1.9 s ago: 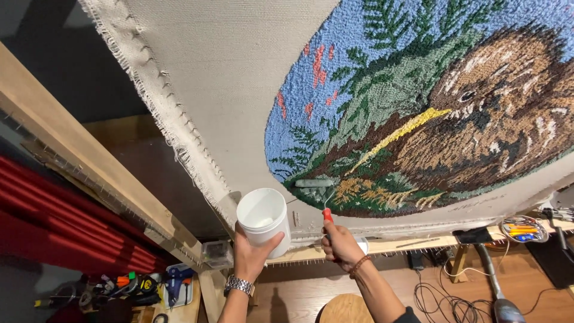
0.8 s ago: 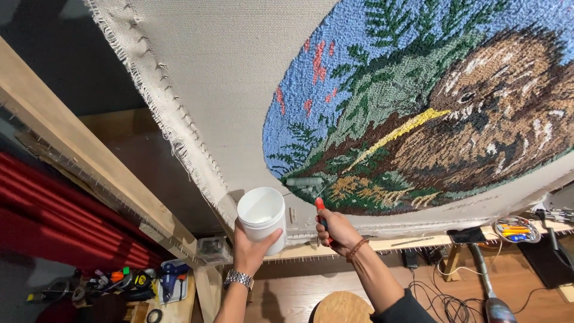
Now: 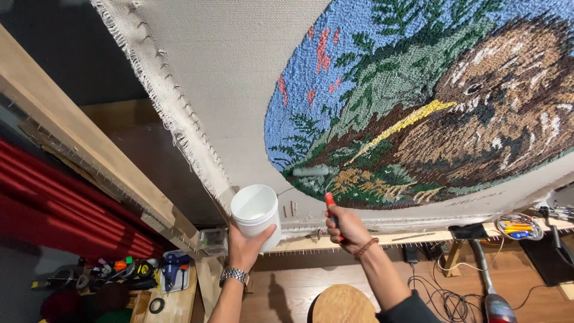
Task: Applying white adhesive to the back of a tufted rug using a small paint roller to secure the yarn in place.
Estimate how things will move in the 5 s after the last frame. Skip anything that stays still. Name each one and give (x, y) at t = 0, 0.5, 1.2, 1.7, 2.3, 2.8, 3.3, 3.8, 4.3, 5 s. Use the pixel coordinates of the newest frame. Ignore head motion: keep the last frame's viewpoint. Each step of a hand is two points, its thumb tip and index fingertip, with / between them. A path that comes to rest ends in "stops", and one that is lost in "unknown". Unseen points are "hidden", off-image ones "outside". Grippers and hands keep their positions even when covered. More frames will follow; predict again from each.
white plastic adhesive tub: (257, 217) (252, 219) (249, 222) (243, 225) (253, 224) (254, 226) (243, 228) (249, 227) (257, 224) (270, 210)
small paint roller with red handle: (328, 196) (328, 206) (333, 205) (328, 217) (332, 215) (343, 203) (340, 216) (344, 213) (354, 202) (355, 217)
left hand: (272, 228)/(242, 206) (267, 231)/(237, 209) (265, 234)/(234, 213) (260, 237)/(229, 217) (269, 236)/(237, 214) (271, 239)/(241, 217) (260, 240)/(229, 221) (266, 239)/(236, 218) (272, 236)/(242, 215) (284, 225)/(258, 201)
right hand: (329, 206)/(327, 216) (329, 214)/(326, 224) (333, 215)/(330, 228) (327, 222)/(325, 229) (331, 220)/(330, 228) (342, 212)/(339, 223) (340, 220)/(337, 230) (343, 218)/(342, 227) (354, 210)/(350, 220) (355, 222)/(353, 231)

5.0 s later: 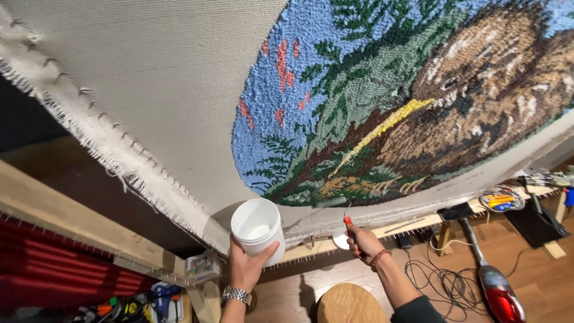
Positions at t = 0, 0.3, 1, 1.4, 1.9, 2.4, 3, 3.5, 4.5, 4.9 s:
white plastic adhesive tub: (258, 231) (268, 227) (277, 226) (288, 233) (291, 236) (284, 229) (287, 224) (291, 221) (302, 199) (306, 193)
small paint roller with red handle: (347, 219) (359, 205) (351, 217) (371, 178) (355, 206) (348, 228) (346, 215) (351, 181) (401, 27) outside
left hand: (276, 245)/(245, 221) (285, 241)/(253, 217) (297, 238)/(259, 218) (312, 246)/(268, 226) (316, 248)/(271, 231) (307, 241)/(267, 224) (310, 238)/(270, 217) (312, 236)/(269, 216) (324, 212)/(273, 192) (327, 206)/(277, 182)
right hand: (348, 224)/(347, 234) (362, 214)/(360, 227) (353, 223)/(352, 232) (373, 191)/(369, 208) (354, 214)/(356, 232) (348, 229)/(351, 250) (347, 222)/(349, 239) (350, 190)/(346, 205) (394, 45)/(377, 74) outside/(393, 30)

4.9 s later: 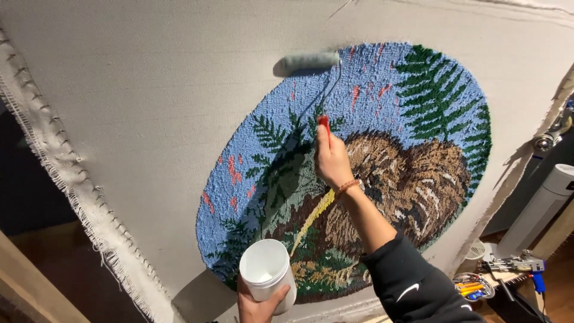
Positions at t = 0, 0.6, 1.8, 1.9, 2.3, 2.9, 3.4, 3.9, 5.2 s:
white plastic adhesive tub: (268, 275) (271, 277) (260, 281) (257, 284) (270, 272) (291, 233) (287, 223) (288, 220) (301, 211)
small paint roller with red handle: (323, 118) (322, 202) (324, 228) (326, 207) (355, 150) (357, 189) (358, 133) (361, 196) (358, 144)
left hand: (286, 287)/(243, 265) (289, 288)/(244, 268) (277, 294)/(233, 279) (276, 296)/(231, 277) (288, 284)/(243, 262) (310, 247)/(264, 221) (307, 238)/(269, 208) (306, 235)/(273, 202) (317, 225)/(285, 196)
right hand: (321, 128)/(313, 147) (320, 213)/(319, 229) (324, 239)/(319, 250) (324, 216)/(315, 223) (352, 157)/(346, 175) (359, 211)/(359, 195) (359, 157)/(361, 137) (360, 216)/(362, 198) (358, 166)/(359, 147)

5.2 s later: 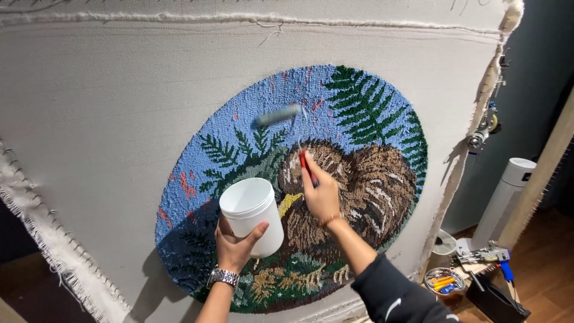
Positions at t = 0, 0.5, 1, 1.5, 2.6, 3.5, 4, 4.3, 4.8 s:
white plastic adhesive tub: (252, 216) (239, 218) (245, 216) (242, 216) (237, 215) (254, 220) (251, 222) stops
small paint roller with red handle: (302, 153) (313, 168) (314, 161) (311, 142) (327, 125) (326, 185) (324, 179) (319, 198) (314, 180)
left hand: (264, 227)/(239, 204) (252, 226)/(226, 205) (257, 226)/(231, 206) (255, 224)/(232, 205) (248, 223)/(229, 204) (265, 229)/(243, 207) (269, 231)/(239, 211) (268, 231)/(238, 211) (264, 234)/(235, 217)
right hand: (303, 172)/(304, 155) (316, 189)/(317, 169) (313, 178)/(315, 162) (310, 162)/(313, 144) (325, 144)/(331, 125) (327, 205)/(329, 186) (326, 197)/(326, 181) (318, 216)/(320, 200) (312, 197)/(315, 181)

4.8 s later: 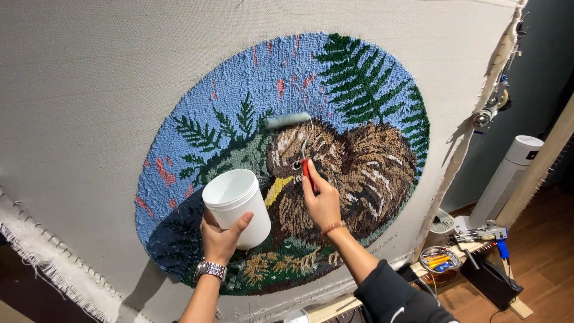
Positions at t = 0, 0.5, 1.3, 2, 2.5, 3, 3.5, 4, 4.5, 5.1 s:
white plastic adhesive tub: (237, 208) (229, 212) (216, 225) (214, 234) (215, 242) (222, 255) (225, 256) (236, 257) (227, 264) (241, 263)
small paint roller with red handle: (305, 161) (301, 230) (297, 247) (297, 240) (296, 271) (296, 289) (293, 286) (297, 280) (315, 310) (318, 277)
left hand: (252, 219)/(223, 201) (241, 221)/(217, 200) (234, 234)/(199, 215) (230, 243)/(198, 226) (231, 253)/(201, 233) (237, 274)/(210, 249) (237, 277)/(213, 247) (246, 279)/(225, 250) (238, 285)/(217, 257) (250, 287)/(228, 255)
right hand: (303, 180)/(307, 163) (302, 248)/(304, 228) (298, 265)/(300, 246) (297, 258)/(299, 240) (297, 287)/(297, 272) (294, 298)/(294, 288) (293, 297)/(294, 287) (296, 294)/(298, 281) (314, 320)/(316, 308) (318, 289)/(320, 278)

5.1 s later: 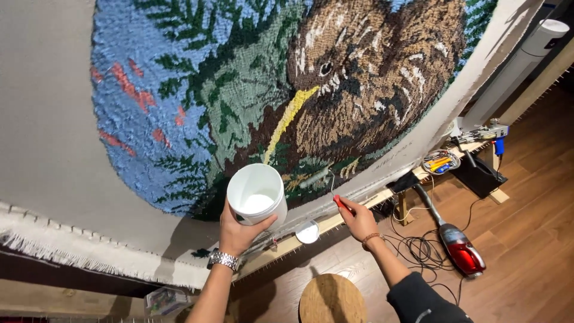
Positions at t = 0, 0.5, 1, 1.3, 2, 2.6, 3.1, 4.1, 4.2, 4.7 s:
white plastic adhesive tub: (257, 197) (263, 202) (271, 198) (273, 200) (264, 196) (271, 189) (268, 184) (276, 175) (274, 171) (277, 163)
small paint roller with red handle: (336, 198) (336, 206) (337, 167) (331, 144) (332, 134) (334, 154) (339, 57) (342, 54) (338, 88) outside
left hand: (273, 220)/(240, 190) (282, 218)/(240, 193) (293, 214)/(249, 192) (296, 215)/(249, 196) (284, 211)/(238, 191) (286, 203)/(250, 178) (282, 200)/(248, 173) (288, 189)/(258, 159) (287, 185)/(255, 155) (290, 179)/(259, 145)
right hand: (338, 210)/(337, 198) (335, 208)/(335, 207) (342, 180)/(337, 167) (334, 163)/(333, 142) (334, 151)/(334, 132) (336, 172)/(336, 155) (336, 83)/(342, 54) (339, 76)/(345, 47) (337, 109)/(339, 86) (352, 15)/outside

